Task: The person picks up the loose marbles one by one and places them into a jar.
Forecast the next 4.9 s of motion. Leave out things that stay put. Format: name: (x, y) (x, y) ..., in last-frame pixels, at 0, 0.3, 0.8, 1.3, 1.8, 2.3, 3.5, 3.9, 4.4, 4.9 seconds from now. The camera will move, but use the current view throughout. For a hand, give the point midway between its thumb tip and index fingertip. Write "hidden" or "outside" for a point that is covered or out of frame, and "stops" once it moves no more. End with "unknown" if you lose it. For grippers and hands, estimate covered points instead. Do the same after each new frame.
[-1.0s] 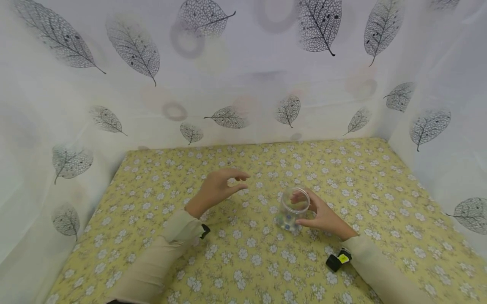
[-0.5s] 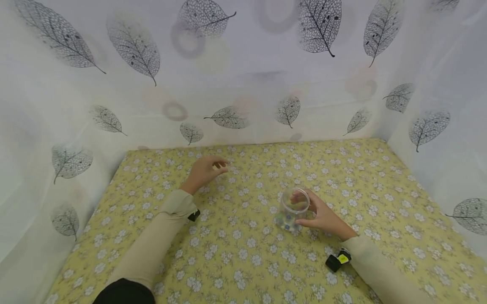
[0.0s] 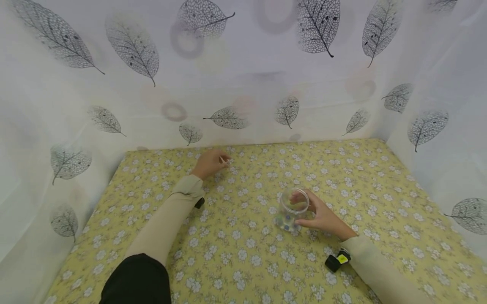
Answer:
small glass marble: (229, 162) (229, 162) (228, 162) (229, 163) (230, 163) (236, 165) (264, 189) (278, 196) (284, 198) hidden
left hand: (230, 163) (230, 163) (230, 163) (229, 165) (231, 163) (236, 166) (265, 188) (279, 197) (285, 198) unknown

